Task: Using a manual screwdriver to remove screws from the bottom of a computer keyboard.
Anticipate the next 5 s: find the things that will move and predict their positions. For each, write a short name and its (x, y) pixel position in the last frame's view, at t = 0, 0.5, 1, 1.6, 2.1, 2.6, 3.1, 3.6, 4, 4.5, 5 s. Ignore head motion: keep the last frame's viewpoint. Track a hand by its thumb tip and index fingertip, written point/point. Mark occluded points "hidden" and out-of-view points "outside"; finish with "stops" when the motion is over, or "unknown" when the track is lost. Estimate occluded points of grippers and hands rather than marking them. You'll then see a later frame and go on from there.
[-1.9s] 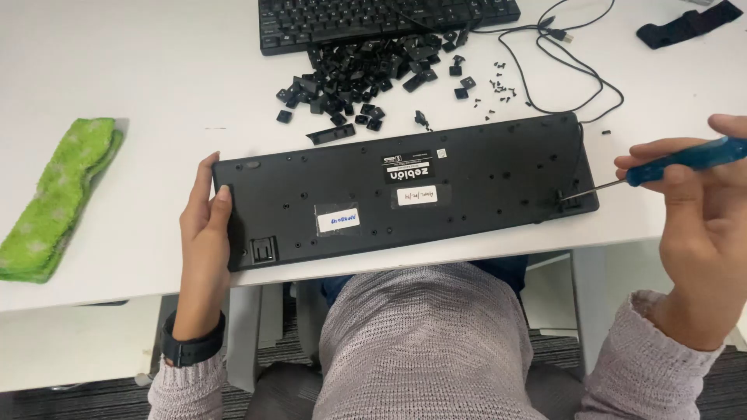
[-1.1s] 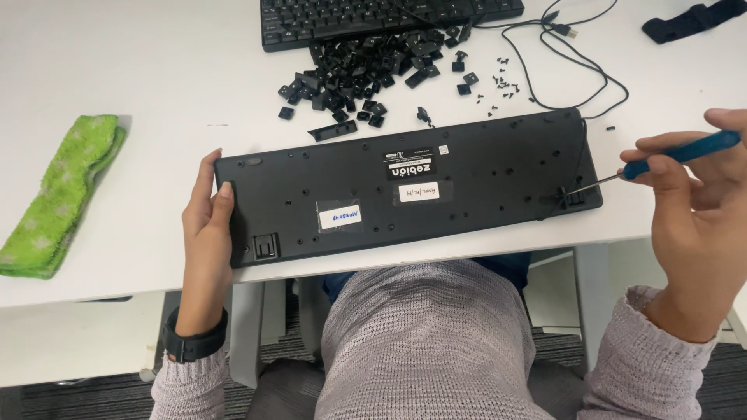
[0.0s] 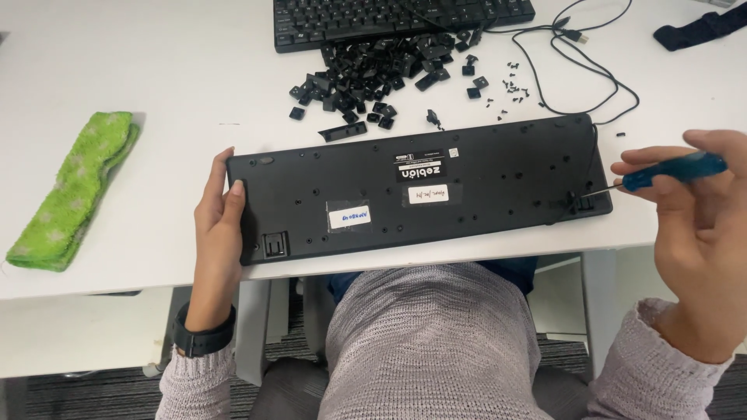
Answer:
blue-handled screwdriver: (649, 177) (576, 213) (475, 225) (458, 229) (454, 228) (447, 229) (447, 219) (450, 218) (460, 213) (456, 219) (450, 244)
black Zebion keyboard with white stickers: (419, 189) (423, 191) (425, 190) (429, 191) stops
right hand: (667, 170)/(683, 129) (594, 208)/(642, 185) (494, 220)/(526, 195) (474, 230)/(497, 194) (460, 224)/(490, 192) (452, 222)/(477, 192) (457, 212)/(472, 186) (478, 216)/(464, 188) (479, 206)/(477, 180) (453, 220)/(485, 186) (464, 247)/(429, 236)

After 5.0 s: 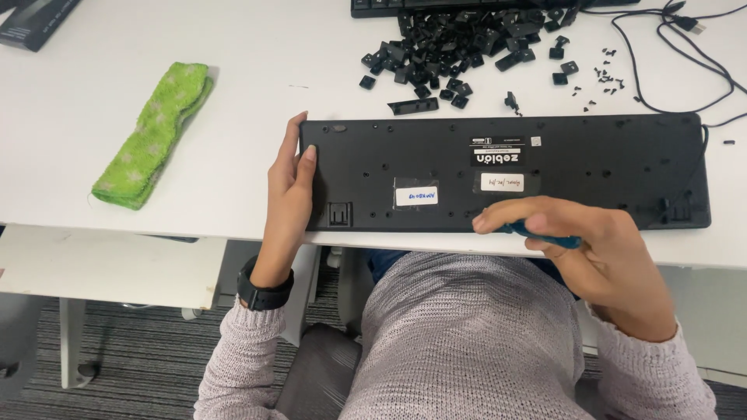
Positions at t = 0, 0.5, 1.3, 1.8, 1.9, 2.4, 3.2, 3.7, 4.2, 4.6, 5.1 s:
blue-handled screwdriver: (523, 228) (526, 192) (532, 212) (509, 184) (495, 179) (502, 169) (533, 179) (508, 167) (507, 172) (521, 176) (532, 193)
black Zebion keyboard with white stickers: (504, 174) (507, 173) (508, 177) (512, 175) (512, 176) (516, 178) (540, 146) stops
left hand: (312, 149)/(306, 113) (315, 150)/(309, 114) (321, 157)/(318, 123) (321, 153)/(317, 121) (321, 154)/(317, 124) (332, 154)/(320, 131) (487, 204)/(507, 196) (477, 194)/(501, 188) (495, 212)/(500, 205) (497, 213)/(498, 199) (500, 211)/(505, 200)
right hand: (535, 233)/(505, 216) (513, 194)/(538, 154) (600, 188)/(574, 238) (554, 154)/(574, 183) (518, 137)/(544, 162) (515, 127)/(545, 150) (612, 105)/(547, 159) (549, 49)/(564, 129) (528, 91)/(560, 119) (593, 119)/(552, 185) (620, 144)/(620, 173)

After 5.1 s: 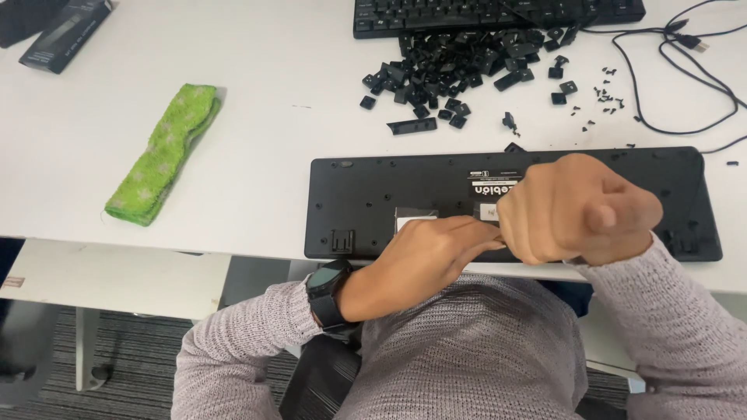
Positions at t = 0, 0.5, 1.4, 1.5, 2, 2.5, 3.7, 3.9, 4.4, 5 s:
blue-handled screwdriver: (519, 233) (505, 220) (511, 201) (515, 221) (472, 206) (498, 203) (425, 219) (357, 198) (345, 186) (338, 181)
black Zebion keyboard with white stickers: (509, 207) (509, 207) (509, 207) (509, 207) (509, 207) (509, 207) (509, 207) (509, 207) (503, 197) (501, 176)
small black screw: hidden hidden hidden hidden hidden hidden hidden hidden (460, 227) (536, 137)
left hand: (491, 247)/(497, 234) (490, 240)/(490, 227) (491, 234)/(494, 224) (493, 235)/(499, 224) (486, 241)/(456, 236) (490, 232)/(484, 215) (445, 220)/(463, 209) (384, 201)/(410, 208) (357, 178)/(395, 206) (356, 176)/(386, 196)
right hand: (599, 201)/(609, 218) (576, 176)/(535, 230) (586, 143)/(547, 204) (602, 169)/(570, 232) (451, 195)/(458, 211) (503, 204)/(512, 181) (511, 234)/(502, 175) (463, 242)/(472, 228) (465, 232)/(472, 228) (544, 133)/(544, 138)

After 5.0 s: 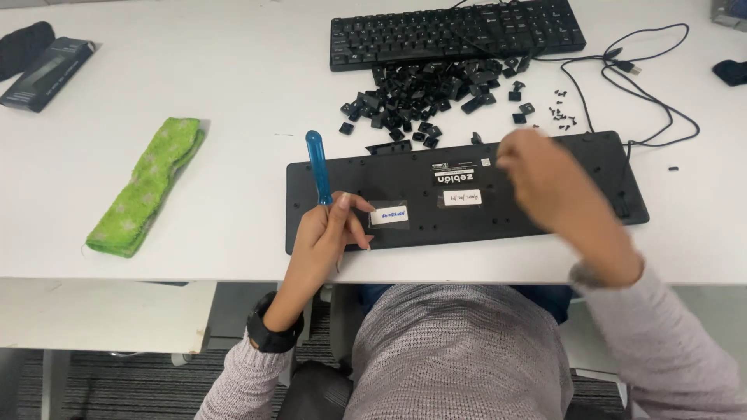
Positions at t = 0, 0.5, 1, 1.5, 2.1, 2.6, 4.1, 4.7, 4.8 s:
blue-handled screwdriver: (324, 201) (333, 206) (491, 235) (657, 185) (609, 226) (669, 243) (639, 260) (687, 252) (678, 259)
black Zebion keyboard with white stickers: (465, 194) (465, 194) (465, 194) (479, 198) (417, 212) (416, 213) (413, 215) (405, 208) (410, 208)
small black screw: (500, 161) (563, 101) hidden hidden hidden hidden hidden hidden hidden
left hand: (341, 196)/(370, 215) (351, 203)/(376, 222) (470, 278)/(472, 233) (442, 257)/(437, 222) (409, 255)/(382, 217) (548, 316)/(555, 255) (517, 279)/(566, 240) (517, 296)/(545, 264) (517, 301)/(551, 265)
right hand: (505, 158)/(506, 161) (572, 105)/(573, 102) (491, 243)/(478, 233) (688, 194)/(659, 199) (629, 219)/(602, 224) (693, 237)/(676, 242) (631, 268)/(639, 240) (695, 247)/(677, 240) (685, 255)/(669, 244)

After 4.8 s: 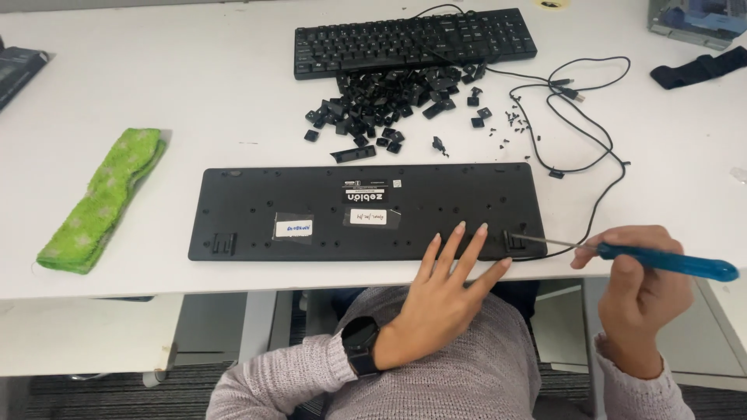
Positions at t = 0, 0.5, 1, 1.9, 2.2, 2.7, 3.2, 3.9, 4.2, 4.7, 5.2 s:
blue-handled screwdriver: (621, 253) (589, 247) (588, 250) (548, 185) (539, 180) (548, 191) (528, 192) (543, 181) (541, 182) (573, 201) (544, 186)
left hand: (478, 300)/(507, 263) (460, 284)/(506, 256) (462, 284)/(506, 257) (477, 264)/(495, 223) (562, 163)/(595, 114) (575, 160)/(607, 143) (473, 259)/(455, 192) (470, 258)/(455, 193) (469, 262)/(456, 196) stops
right hand: (625, 249)/(614, 238) (586, 244)/(581, 230) (586, 245)/(582, 232) (544, 186)/(530, 186) (541, 191)/(535, 191) (587, 166)/(558, 177) (559, 133)/(553, 195) (592, 119)/(584, 150) (570, 118)/(573, 166) (629, 157)/(636, 173) (565, 181)/(590, 175)

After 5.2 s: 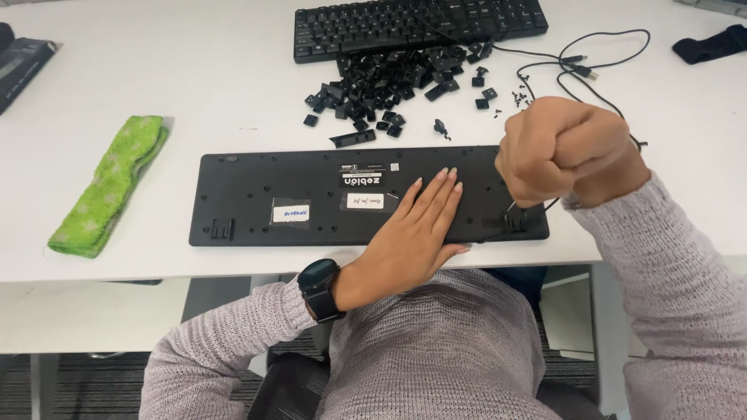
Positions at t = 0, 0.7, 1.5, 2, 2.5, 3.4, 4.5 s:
left hand: (467, 250)/(455, 186) (520, 205)/(532, 199) (520, 210)/(528, 199) (522, 205)/(531, 187) (530, 197)/(545, 181) (542, 198)/(537, 177) (545, 204)/(570, 178)
right hand: (558, 170)/(584, 163) (577, 167)/(603, 170) (547, 185)/(555, 167) (561, 167)/(542, 138) (565, 177)/(531, 151) (578, 176)/(558, 132) (572, 190)/(556, 171)

